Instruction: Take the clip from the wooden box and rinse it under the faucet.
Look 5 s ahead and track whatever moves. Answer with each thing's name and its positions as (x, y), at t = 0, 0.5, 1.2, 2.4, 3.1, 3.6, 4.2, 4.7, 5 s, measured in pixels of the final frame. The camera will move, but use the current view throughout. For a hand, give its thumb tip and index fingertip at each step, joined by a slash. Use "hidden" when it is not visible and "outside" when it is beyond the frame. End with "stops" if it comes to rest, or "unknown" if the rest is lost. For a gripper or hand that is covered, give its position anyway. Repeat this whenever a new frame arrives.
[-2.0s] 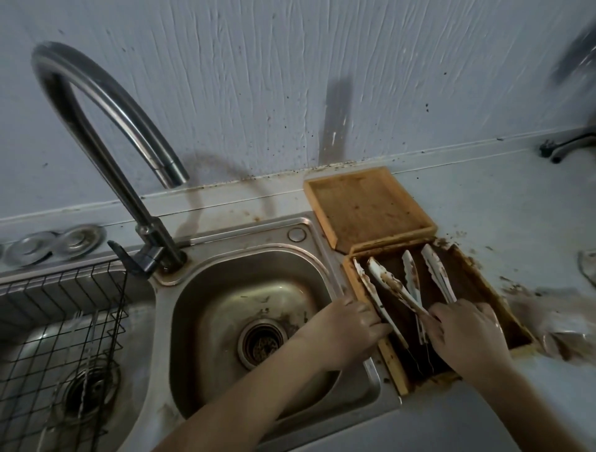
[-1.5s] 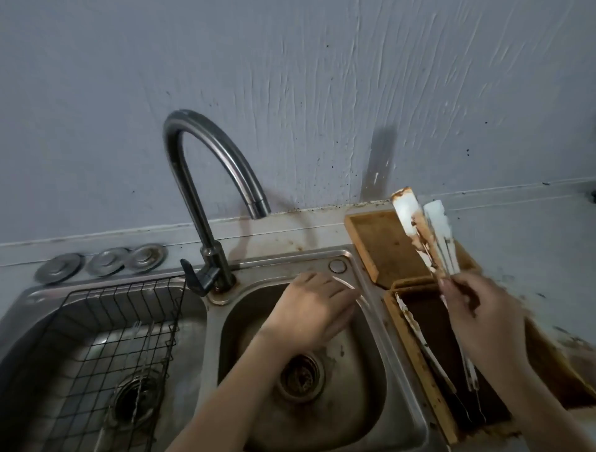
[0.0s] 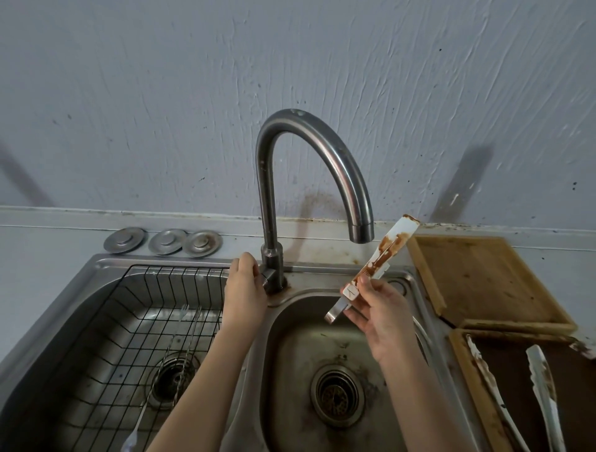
white tongs with metal hinge: (374, 267) (373, 270) (386, 272) (358, 286) (348, 305) (359, 297) (364, 283) (324, 313) (325, 307)
metal faucet lever handle: (258, 274) (255, 277) (258, 276) (252, 284) stops
left hand: (250, 278)/(256, 275) (250, 285)/(252, 282) (264, 287)/(259, 266) (321, 305)/(330, 333) (314, 323)/(317, 347) (322, 323)/(329, 351) (335, 355)/(342, 357) (340, 330)/(346, 327) (328, 308)/(341, 319)
right hand: (355, 276)/(354, 281) (358, 279)/(355, 281) (368, 281)/(366, 284) (352, 293)/(333, 298) (320, 325)/(315, 316) (327, 324)/(325, 311) (356, 301)/(354, 286) (333, 328)/(328, 331) (339, 329)/(332, 331)

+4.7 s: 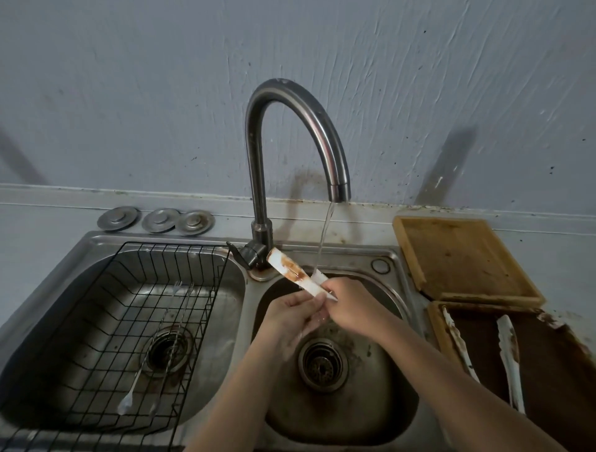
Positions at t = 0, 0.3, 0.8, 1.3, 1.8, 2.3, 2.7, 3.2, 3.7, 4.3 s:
white tongs with metal hinge: (308, 282) (310, 276) (330, 294) (345, 302) (346, 305) (335, 288) (337, 288) (347, 286) (351, 283) (367, 281)
left hand: (324, 297)/(329, 296) (312, 278)/(325, 289) (339, 298)/(344, 311) (311, 284)/(321, 302) (298, 280)/(303, 306) (331, 296)/(315, 257) (321, 301)/(323, 264) (284, 298)/(300, 265) (287, 293)/(295, 290) (307, 280)/(319, 290)
right hand: (317, 296)/(312, 300) (322, 297)/(316, 299) (345, 295)/(354, 319) (365, 299)/(378, 326) (370, 301)/(376, 320) (351, 280)/(361, 304) (347, 280)/(351, 293) (338, 300)/(354, 304) (357, 309)/(370, 311) (378, 325)/(374, 307)

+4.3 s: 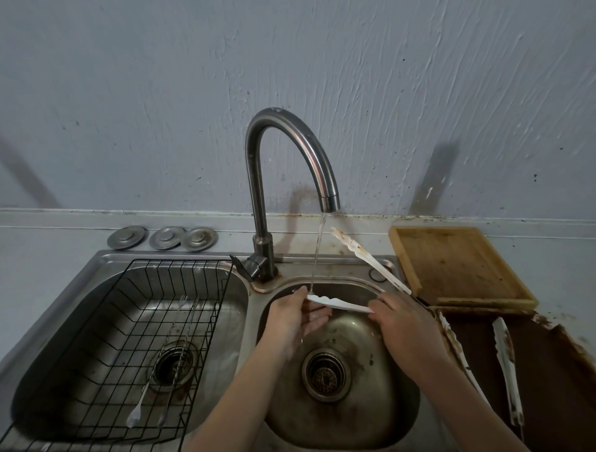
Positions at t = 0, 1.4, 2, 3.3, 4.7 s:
white tongs with metal hinge: (363, 287) (341, 288) (349, 297) (316, 266) (314, 263)
left hand: (307, 289)/(318, 297) (302, 272)/(303, 262) (296, 271)/(305, 261) (316, 320)/(311, 287) (306, 318)/(306, 294)
right hand: (376, 329)/(371, 312) (368, 298)/(364, 290) (364, 311)/(369, 307) (301, 290)/(301, 275) (303, 300)/(291, 278)

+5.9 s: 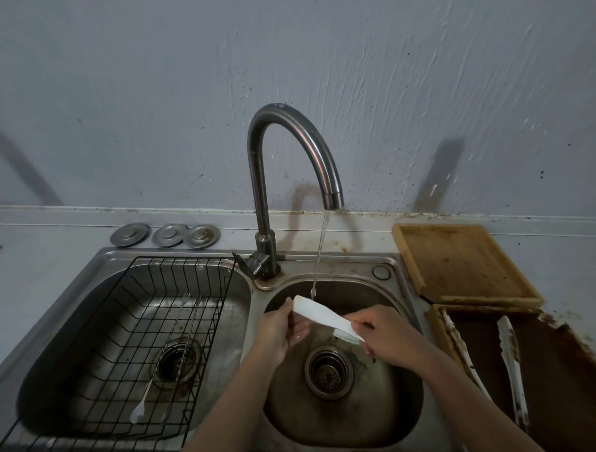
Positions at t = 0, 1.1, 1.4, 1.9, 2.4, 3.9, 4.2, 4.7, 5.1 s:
white tongs with metal hinge: (335, 323) (339, 304) (343, 308) (358, 294) (347, 298) (341, 296) (341, 303) (337, 292) (339, 305)
left hand: (294, 298)/(304, 310) (297, 271)/(306, 282) (295, 270)/(305, 279) (293, 289)/(307, 287) (308, 268)/(315, 257) (305, 241)/(317, 239) (326, 274)/(336, 269) (342, 272)/(350, 286) (307, 270)/(318, 280)
right hand: (350, 319)/(332, 315) (361, 311)/(354, 300) (364, 313)/(364, 321) (374, 301)/(383, 290) (356, 308)/(362, 299) (359, 287)/(347, 333) (357, 296)/(360, 337) (352, 285)/(355, 325) (357, 296)/(358, 331)

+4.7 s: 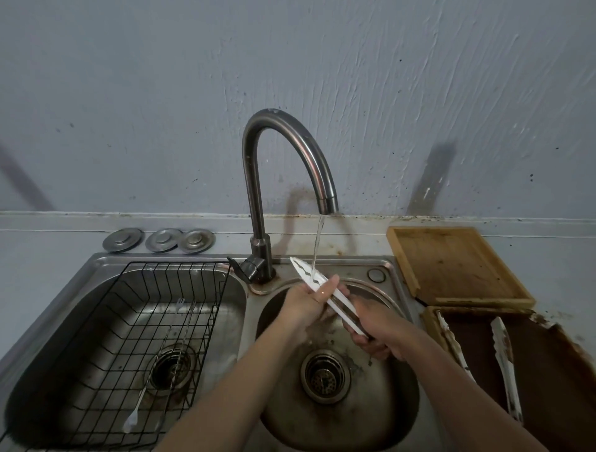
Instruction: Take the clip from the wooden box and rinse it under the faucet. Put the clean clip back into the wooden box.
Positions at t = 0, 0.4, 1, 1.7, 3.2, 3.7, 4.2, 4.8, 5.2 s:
white tongs with metal hinge: (333, 296) (335, 308) (309, 282) (309, 304) (325, 323) (346, 296) (323, 314) (369, 328) (463, 266)
metal faucet lever handle: (241, 269) (241, 269) (241, 269) (241, 269) (239, 269) (246, 257) (245, 257) (242, 264) (242, 264)
left hand: (338, 276)/(346, 290) (303, 274)/(314, 284) (300, 300)/(316, 300) (260, 295)/(271, 295) (253, 271)/(233, 267) (254, 271)/(237, 256) (254, 273)/(236, 254) (284, 292)/(243, 279) (392, 289)/(406, 277)
right hand: (347, 289)/(352, 329) (353, 300)/(354, 334) (307, 248)/(304, 227) (308, 310)/(331, 287) (329, 303)/(319, 339) (352, 283)/(344, 312) (321, 319)/(339, 323) (371, 316)/(383, 346) (454, 271)/(472, 271)

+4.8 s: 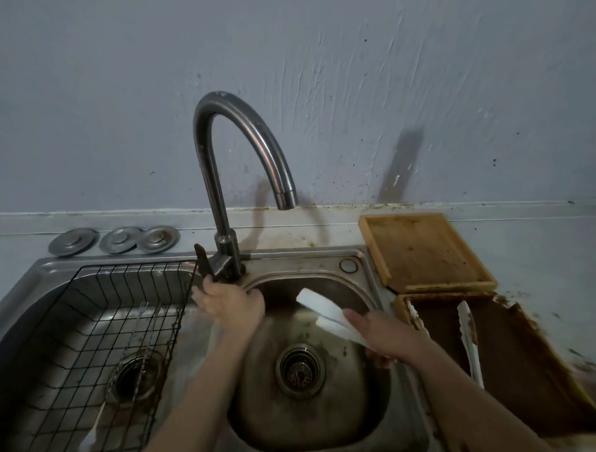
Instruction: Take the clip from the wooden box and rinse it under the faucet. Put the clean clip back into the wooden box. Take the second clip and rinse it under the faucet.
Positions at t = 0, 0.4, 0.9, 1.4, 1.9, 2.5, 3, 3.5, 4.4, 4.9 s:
white tongs with metal hinge: (341, 322) (432, 253) (417, 248) stops
white tongs with metal hinge: (461, 349) (461, 349) (461, 349) (461, 349) (460, 352) (338, 287) (294, 269) (298, 269) (301, 271) (307, 268)
left hand: (254, 289)/(210, 278) (365, 279)/(378, 267) (373, 287)/(392, 255) (379, 340)/(424, 308) (375, 366)/(420, 328) (297, 290)/(302, 258) (223, 253)/(212, 231) (206, 266)/(209, 261) (213, 267)/(209, 261) (288, 309)/(286, 302)
right hand: (343, 309)/(356, 338) (424, 258)/(442, 256) (407, 254)/(427, 245) (443, 343)/(440, 334) (448, 367)/(448, 373) (360, 298)/(346, 303) (312, 275)/(305, 279) (312, 276)/(303, 277) (312, 277)/(299, 279) (296, 286)/(296, 291)

